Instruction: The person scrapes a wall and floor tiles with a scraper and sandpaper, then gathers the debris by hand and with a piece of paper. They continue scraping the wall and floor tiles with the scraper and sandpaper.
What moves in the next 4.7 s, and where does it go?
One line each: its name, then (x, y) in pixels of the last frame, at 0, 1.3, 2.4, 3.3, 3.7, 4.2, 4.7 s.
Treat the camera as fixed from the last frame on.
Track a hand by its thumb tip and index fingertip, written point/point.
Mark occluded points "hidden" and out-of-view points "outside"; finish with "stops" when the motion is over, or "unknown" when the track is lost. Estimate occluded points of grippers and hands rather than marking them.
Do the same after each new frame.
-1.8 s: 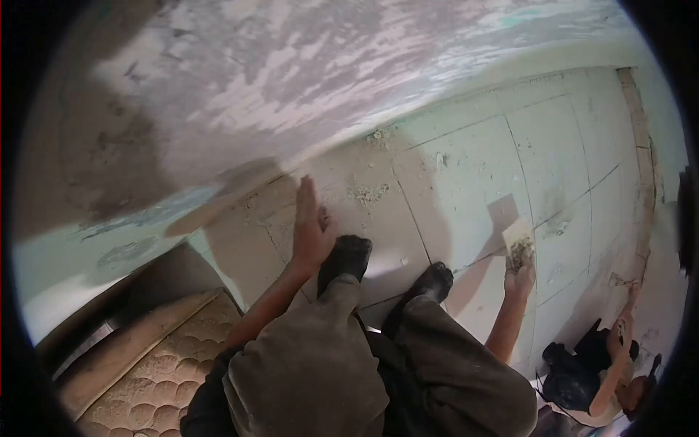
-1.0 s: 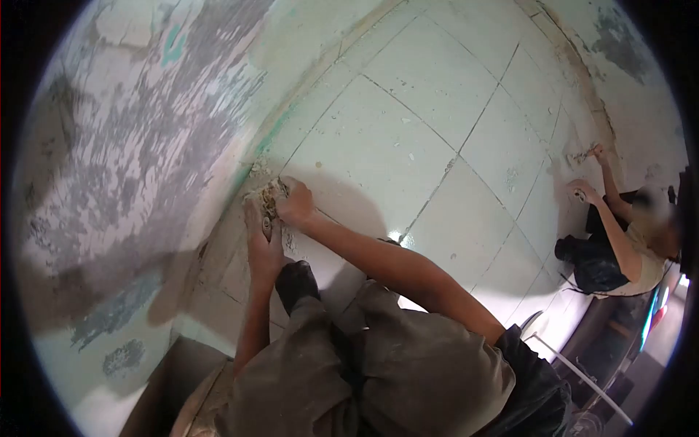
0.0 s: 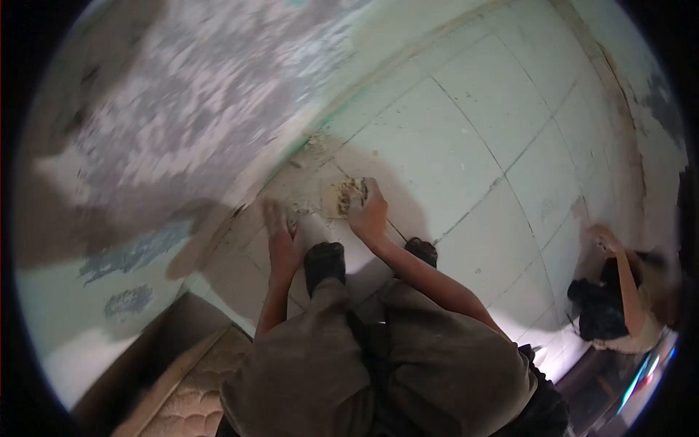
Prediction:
wide paint-stained scraper: (341, 199) (312, 160) (461, 237) (308, 175) (490, 162) (417, 223) (327, 187)
folded brown sandpaper: (292, 226) (297, 203) hidden hidden hidden hidden (283, 220)
left hand: (291, 228)/(268, 205) (301, 195)/(267, 187) (288, 225)/(271, 205) (306, 196)/(290, 171) (269, 213)/(258, 191) (296, 238)/(284, 213) (299, 213)/(286, 187)
right hand: (362, 191)/(372, 178) (323, 146)/(324, 127) (479, 234)/(474, 232) (319, 168)/(329, 164) (488, 162)/(482, 150) (431, 218)/(439, 216) (344, 184)/(352, 183)

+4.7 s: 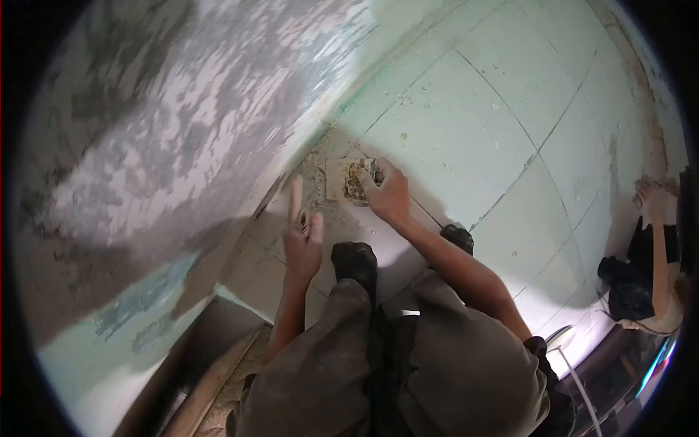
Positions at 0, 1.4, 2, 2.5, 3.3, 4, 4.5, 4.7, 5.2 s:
wide paint-stained scraper: (347, 179) (342, 160) (332, 149) (484, 157) (452, 200) (636, 126) hidden outside hidden
folded brown sandpaper: (304, 223) (298, 220) (318, 222) (342, 226) (345, 223) (349, 220) (213, 317) (239, 307) (283, 289)
left hand: (320, 214)/(302, 186) (307, 210)/(290, 196) (333, 170)/(321, 161) (352, 210)/(323, 172) (358, 210)/(337, 182) (369, 227)/(353, 183) (236, 316)/(190, 267) (188, 367)/(154, 344) (298, 302)/(276, 265)
right hand: (366, 175)/(375, 172) (350, 159)/(356, 151) (338, 151)/(347, 144) (504, 156)/(502, 140) (473, 203)/(451, 189) (648, 156)/(635, 128) unknown

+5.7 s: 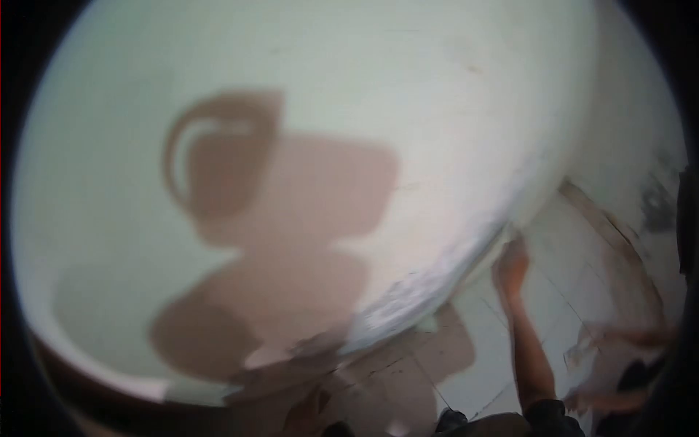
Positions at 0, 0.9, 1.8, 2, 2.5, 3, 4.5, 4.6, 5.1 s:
wide paint-stained scraper: (513, 235) (443, 311) (438, 325) (455, 318) (463, 313) (366, 392) (441, 353) (439, 366) (446, 350)
folded brown sandpaper: (323, 401) (362, 403) (387, 414) (388, 414) (388, 414) hidden (388, 414) stops
left hand: (331, 410)/(319, 387) (370, 410)/(363, 391) (393, 420)/(388, 402) (394, 419)/(389, 403) (393, 419)/(390, 403) (391, 425)/(389, 409) (392, 418)/(391, 403) stops
right hand: (509, 248)/(514, 227) (447, 323)/(445, 306) (437, 322)/(446, 318) (448, 319)/(453, 319) (454, 308)/(462, 308) (368, 397)/(373, 388) (443, 366)/(441, 350) (445, 370)/(443, 356) (450, 363)/(449, 359)

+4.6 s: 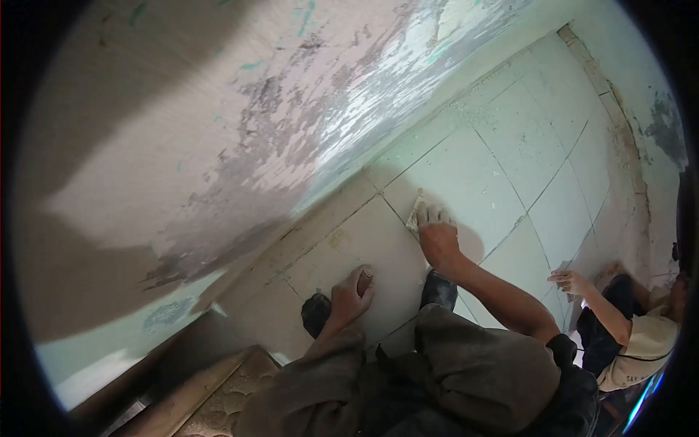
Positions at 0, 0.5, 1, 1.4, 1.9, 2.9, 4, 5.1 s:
wide paint-stained scraper: (418, 213) (425, 190) (424, 204) (426, 196) (429, 198) (425, 203) (387, 193) (373, 227)
right hand: (427, 219)/(423, 199) (433, 208)/(431, 203) (434, 214)/(433, 214) (438, 209)/(436, 206) (441, 212)/(439, 208) (437, 214)/(436, 212) (384, 192)/(392, 186) (370, 234)/(377, 227)

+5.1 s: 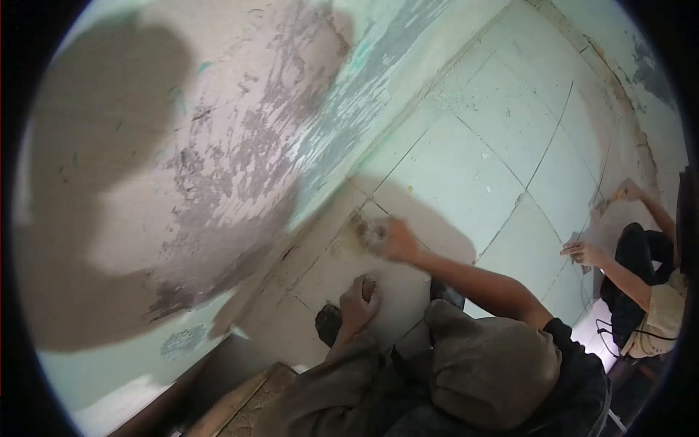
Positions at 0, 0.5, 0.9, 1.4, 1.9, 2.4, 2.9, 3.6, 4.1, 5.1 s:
wide paint-stained scraper: (366, 233) (456, 113) (461, 171) (449, 231) (436, 216) (466, 170) (495, 85) (511, 97) (414, 201) (415, 129)
folded brown sandpaper: (368, 288) (367, 289) (366, 288) (366, 289) (365, 290) (366, 289) (365, 290) (365, 288) (365, 287) (405, 239)
left hand: (377, 290)/(366, 277) (375, 289)/(366, 276) (375, 290)/(365, 278) (376, 289)/(367, 278) (374, 289)/(366, 277) (376, 288)/(367, 277) (375, 290)/(365, 278) (375, 289)/(364, 277) (377, 287)/(367, 275) (411, 247)/(406, 226)
right hand: (364, 240)/(371, 233) (447, 127)/(455, 130) (469, 178)/(475, 172) (464, 224)/(464, 213) (462, 220)/(461, 211) (475, 183)/(478, 179) (487, 95)/(492, 99) (510, 116)/(513, 122) (425, 204)/(430, 201) (419, 139)/(421, 145)

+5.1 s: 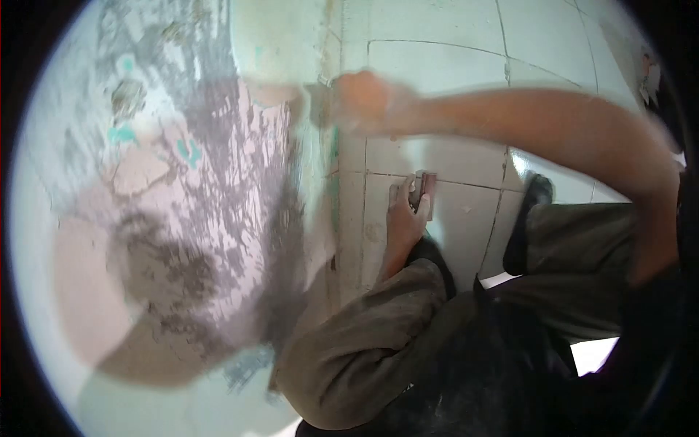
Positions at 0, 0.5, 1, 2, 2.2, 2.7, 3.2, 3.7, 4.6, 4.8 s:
wide paint-stained scraper: (330, 104) (327, 153) (324, 150) (329, 155) (321, 183) (317, 164) (325, 155) (317, 175) (326, 116) (323, 132)
right hand: (339, 110)/(349, 110) (330, 172)/(326, 146) (328, 174)/(325, 144) (345, 177)/(319, 138) (336, 199)/(312, 155) (330, 164)/(317, 132) (340, 184)/(315, 148) (321, 176)/(312, 141) (328, 139)/(322, 100) (328, 153)/(319, 113)

